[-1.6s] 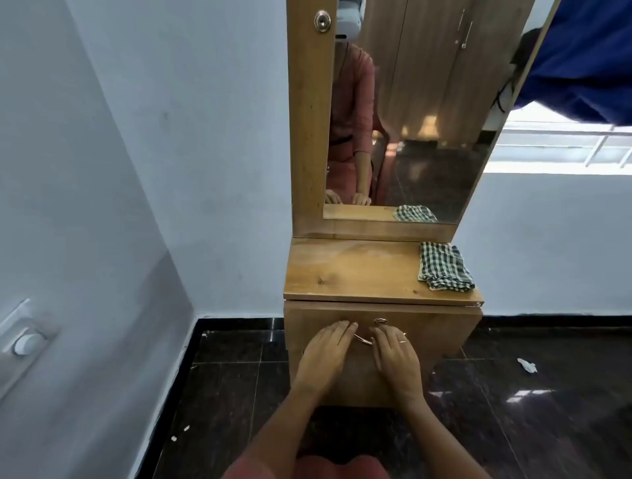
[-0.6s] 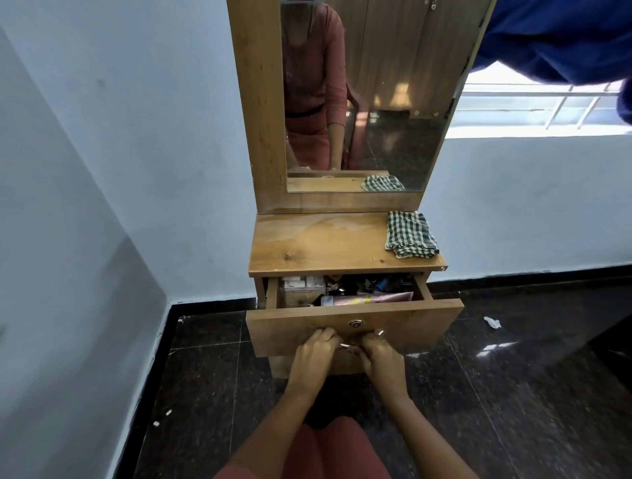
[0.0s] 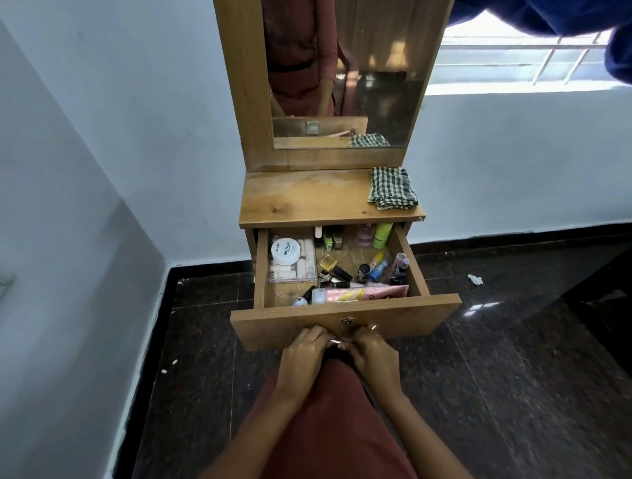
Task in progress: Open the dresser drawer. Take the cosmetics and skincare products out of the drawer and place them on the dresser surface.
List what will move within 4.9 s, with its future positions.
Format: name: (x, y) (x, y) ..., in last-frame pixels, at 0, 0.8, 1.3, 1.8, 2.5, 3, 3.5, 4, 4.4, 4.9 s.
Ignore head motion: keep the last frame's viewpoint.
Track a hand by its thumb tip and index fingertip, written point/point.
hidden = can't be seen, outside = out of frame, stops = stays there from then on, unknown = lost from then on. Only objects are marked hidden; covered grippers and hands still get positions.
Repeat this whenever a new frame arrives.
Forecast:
wooden dresser drawer: (343, 291) (343, 305) stops
pink lotion tube: (359, 293) (359, 293) (356, 308) (356, 308) (351, 273) (327, 188) (325, 172) stops
left hand: (329, 351)/(333, 346) (339, 377)/(341, 375) (334, 313)/(338, 294) (328, 330)/(336, 305) (308, 273)/(300, 267) (293, 185)/(289, 202) (295, 166)/(293, 179) (298, 170)/(298, 184) (303, 202)/(306, 195) (349, 314)/(354, 302)
right hand: (343, 339)/(350, 339) (350, 371)/(348, 364) (386, 318)/(378, 305) (393, 313)/(379, 304) (381, 267)/(389, 243) (365, 202)/(370, 189) (359, 179)/(361, 171) (362, 183)/(365, 174) (356, 214)/(354, 211) (383, 303)/(383, 302)

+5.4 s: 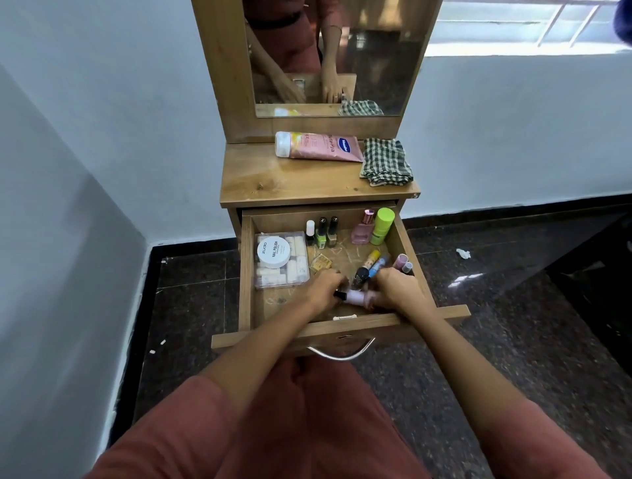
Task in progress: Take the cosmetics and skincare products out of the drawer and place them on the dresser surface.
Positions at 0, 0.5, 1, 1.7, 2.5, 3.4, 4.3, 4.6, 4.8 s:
pink bottle with white cap: (371, 299) (368, 271) (303, 197) (261, 130) (262, 128) stops
black nail polish with pale blue label: (295, 309) (295, 309) (295, 309) (295, 309) (295, 309) (295, 309) (297, 309) (294, 304) (294, 289)
gold glitter nail polish: (326, 283) (326, 283) (326, 283) (326, 283) (326, 283) (326, 283) (324, 284) (325, 277) (324, 267)
left hand: (338, 294)/(345, 283) (349, 282)/(350, 256) (292, 203)/(290, 186) (256, 128)/(250, 117) (252, 140)/(245, 128) (295, 273)/(304, 272) (305, 301)/(296, 294) (299, 297)/(297, 292) (295, 281)/(293, 272)
right hand: (368, 293)/(376, 288) (367, 279)/(365, 262) (303, 203)/(307, 184) (262, 130)/(264, 122) (271, 131)/(277, 118) (334, 268)/(326, 265) (335, 290)/(333, 282) (328, 280)/(328, 269) (325, 268)/(325, 257)

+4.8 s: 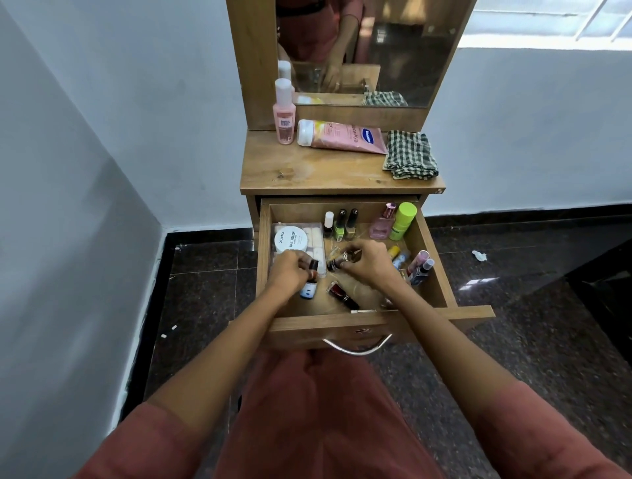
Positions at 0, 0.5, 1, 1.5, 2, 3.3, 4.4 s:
black nail polish with pale blue label: (310, 281) (305, 185) (307, 144) stops
gold glitter nail polish: (342, 260) (339, 189) (326, 147) stops
rose glitter nail polish: (378, 274) (378, 274) (378, 274) (378, 274) (378, 274) (379, 273) (358, 183)
silver nail polish: (398, 303) (398, 303) (398, 303) (398, 303) (398, 303) (398, 302) (383, 195)
left hand: (311, 273)/(309, 263) (303, 179)/(301, 166) (304, 139)/(303, 126) (306, 138)/(307, 127) (307, 145)/(305, 133) (376, 283)/(383, 264) (362, 181)/(363, 170)
right hand: (343, 261)/(343, 250) (338, 190)/(343, 169) (323, 142)/(331, 126) (322, 147)/(329, 138) (323, 152)/(327, 135) (403, 297)/(398, 293) (378, 200)/(379, 191)

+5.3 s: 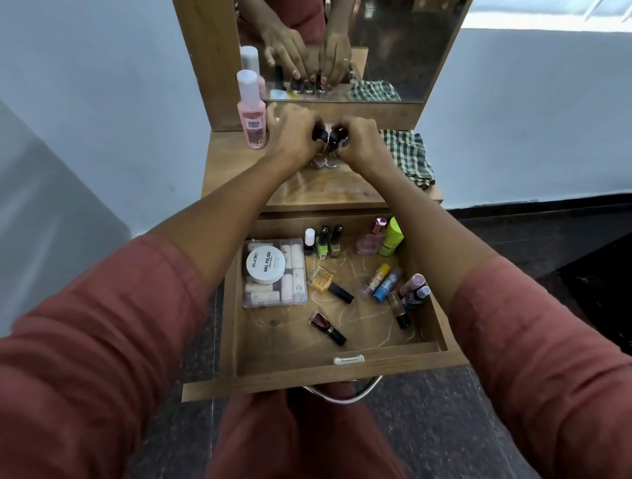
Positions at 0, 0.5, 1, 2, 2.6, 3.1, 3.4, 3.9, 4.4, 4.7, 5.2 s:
nude nail polish with black cap: (400, 313) (400, 313) (400, 313) (406, 293) (367, 174) (349, 151) (348, 151) (348, 149) stops
small blue spray bottle: (416, 297) (416, 297) (421, 300) (419, 303) (391, 189) (365, 152) stops
blue lip balm tube: (387, 285) (387, 285) (387, 285) (387, 285) (387, 285) (387, 285) (387, 285) (387, 285) (387, 285) (390, 285) (399, 281)
left hand: (320, 135)/(319, 125) (342, 162)/(347, 145) (401, 310)/(413, 308) (406, 295)/(408, 284) (371, 165)/(372, 155) (357, 129)/(359, 122) (352, 133)/(352, 126) (352, 130)/(357, 119) (374, 269)/(382, 270) (383, 296)/(379, 288) (393, 290)/(392, 285)
right hand: (341, 144)/(337, 138) (372, 177)/(369, 166) (417, 281)/(414, 274) (428, 291)/(420, 283) (402, 168)/(400, 153) (374, 127)/(367, 120) (374, 126)/(367, 115) (388, 142)/(381, 126) (401, 251)/(397, 247) (411, 283)/(407, 274) (419, 282)/(409, 277)

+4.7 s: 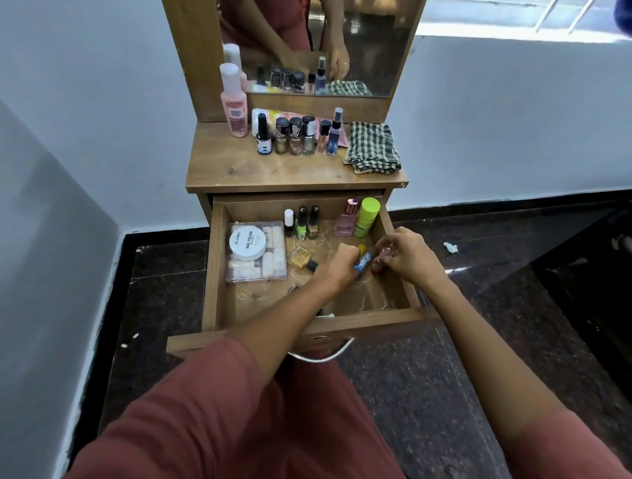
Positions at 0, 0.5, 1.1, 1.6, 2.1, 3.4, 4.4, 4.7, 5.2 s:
blue lip balm tube: (363, 262) (372, 258) (362, 227) (329, 154) (329, 145) stops
pink lip balm tube: (381, 260) (384, 258) (376, 244) (347, 158) (337, 147) (338, 141) stops
dark red nail polish: (307, 301) (307, 301) (307, 301) (307, 301) (307, 301) (307, 301) (314, 244) (298, 171) (302, 146)
yellow lip balm tube: (354, 254) (354, 254) (354, 254) (354, 254) (354, 254) (363, 272) (354, 234) (324, 174) (314, 144)
left hand: (356, 270)/(353, 264) (366, 265)/(365, 261) (361, 242)/(357, 228) (333, 163)/(327, 152) (326, 155)/(327, 145) (316, 294)/(324, 287) (319, 241)/(320, 225) (301, 166)/(296, 147) (304, 139)/(301, 126)
right hand: (380, 256)/(377, 248) (387, 254)/(379, 251) (385, 236)/(377, 227) (359, 145)/(356, 130) (344, 130)/(343, 122) (374, 260)/(363, 253) (351, 232)/(345, 215) (330, 164)/(331, 149) (316, 119)/(315, 109)

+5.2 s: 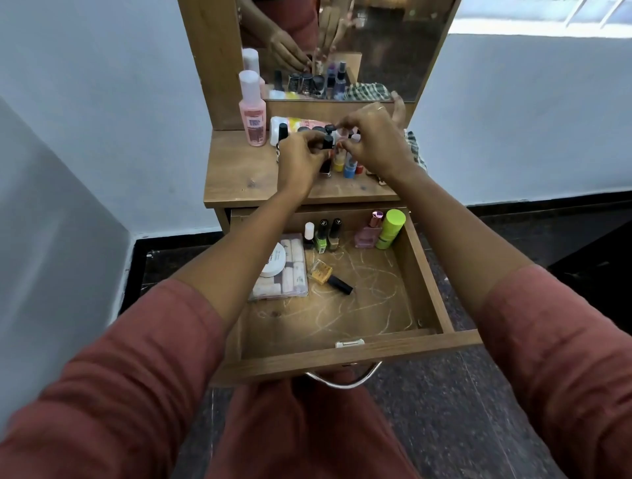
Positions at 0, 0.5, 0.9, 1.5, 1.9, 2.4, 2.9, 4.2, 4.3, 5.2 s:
dark nail polish with white cap: (309, 235) (309, 235) (309, 235) (309, 235) (310, 234) (308, 239) (299, 220) (299, 155) stops
yellow nail polish with black cap: (330, 278) (330, 278) (330, 278) (330, 278) (330, 277) (338, 265) (335, 231) (313, 155) stops
left hand: (328, 150)/(325, 136) (326, 149)/(325, 135) (312, 159)/(320, 147) (302, 236)/(307, 216) (311, 229)/(314, 213) (302, 232)/(310, 224) (294, 209)/(299, 197) (288, 145)/(296, 131) (288, 155)/(296, 142) (323, 231)/(331, 216)
right hand: (342, 130)/(340, 119) (345, 136)/(342, 120) (355, 144)/(351, 138) (346, 277)/(343, 269) (344, 290)/(347, 274) (344, 267)/(344, 258) (340, 217)/(340, 204) (334, 140)/(326, 133) (337, 152)/(330, 148) (342, 229)/(338, 222)

